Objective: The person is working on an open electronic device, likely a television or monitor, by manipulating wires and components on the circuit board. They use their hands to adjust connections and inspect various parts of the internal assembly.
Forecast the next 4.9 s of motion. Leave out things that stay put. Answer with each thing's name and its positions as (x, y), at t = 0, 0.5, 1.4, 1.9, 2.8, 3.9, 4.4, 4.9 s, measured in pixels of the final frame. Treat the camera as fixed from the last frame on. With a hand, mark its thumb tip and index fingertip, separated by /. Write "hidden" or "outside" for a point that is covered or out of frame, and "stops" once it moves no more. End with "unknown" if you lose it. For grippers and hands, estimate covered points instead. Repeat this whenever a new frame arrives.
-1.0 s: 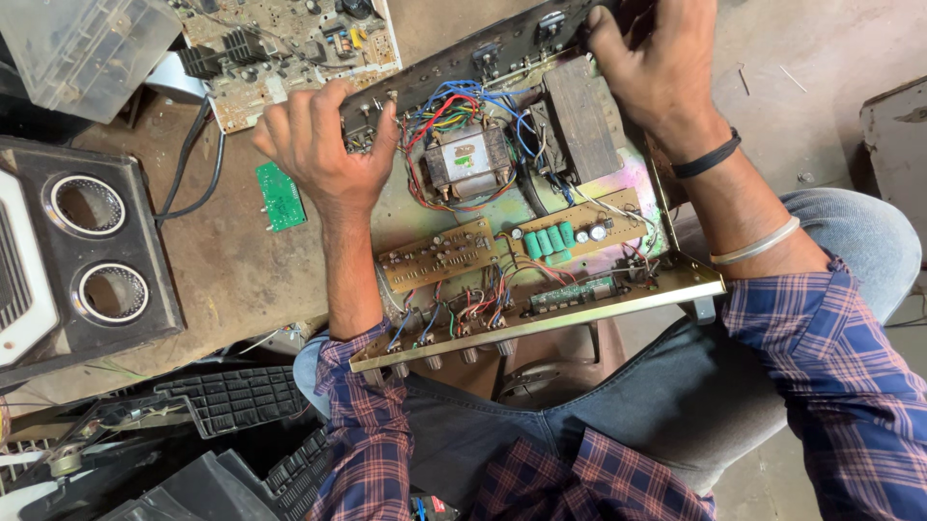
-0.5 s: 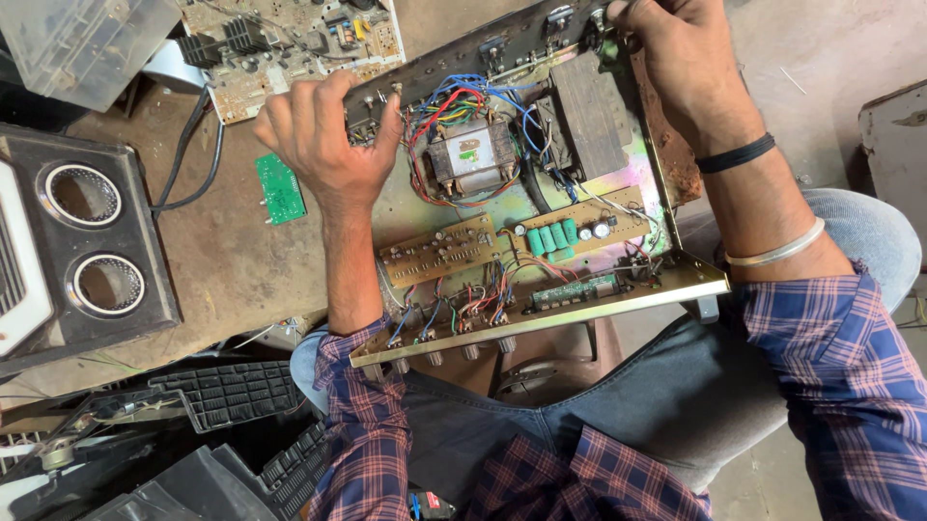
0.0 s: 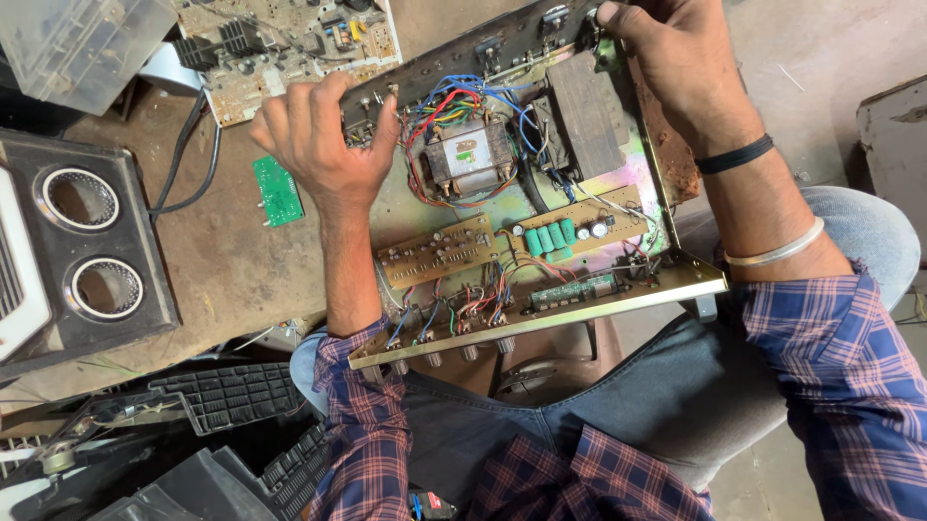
open metal amplifier chassis: (516, 194) (516, 191) (489, 193) (494, 192) (522, 174) stops
left hand: (394, 93)/(347, 79) (394, 92)/(347, 77) (367, 116)/(334, 105) (375, 112)/(339, 101) (402, 83)/(355, 67) stops
right hand: (607, 14)/(606, 16) (610, 13)/(603, 9) outside (587, 5)/outside (614, 1)/outside (641, 25)/(627, 30) (617, 20)/(622, 26) (621, 24)/(615, 18)

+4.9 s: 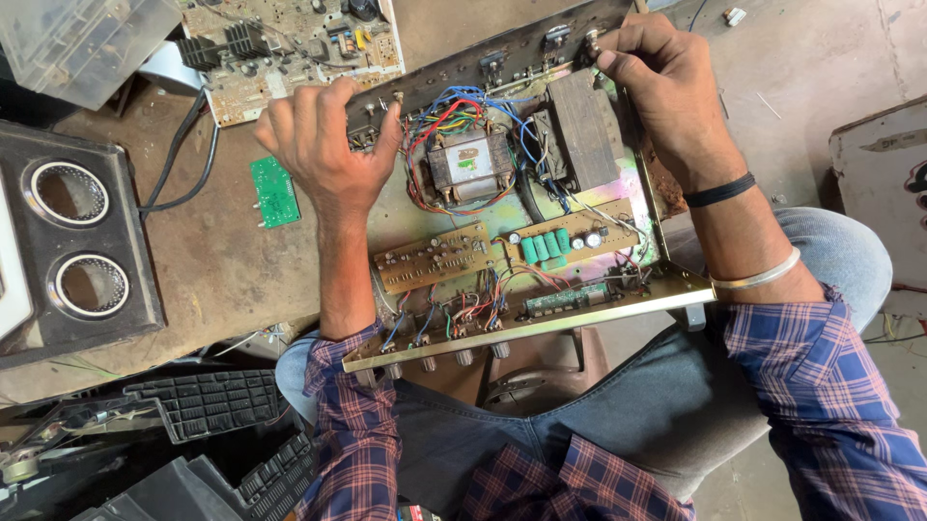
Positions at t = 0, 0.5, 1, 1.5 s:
right hand: (606, 60)/(600, 54) (604, 51)/(601, 57) (618, 37)/(612, 54) (613, 33)/(611, 48)

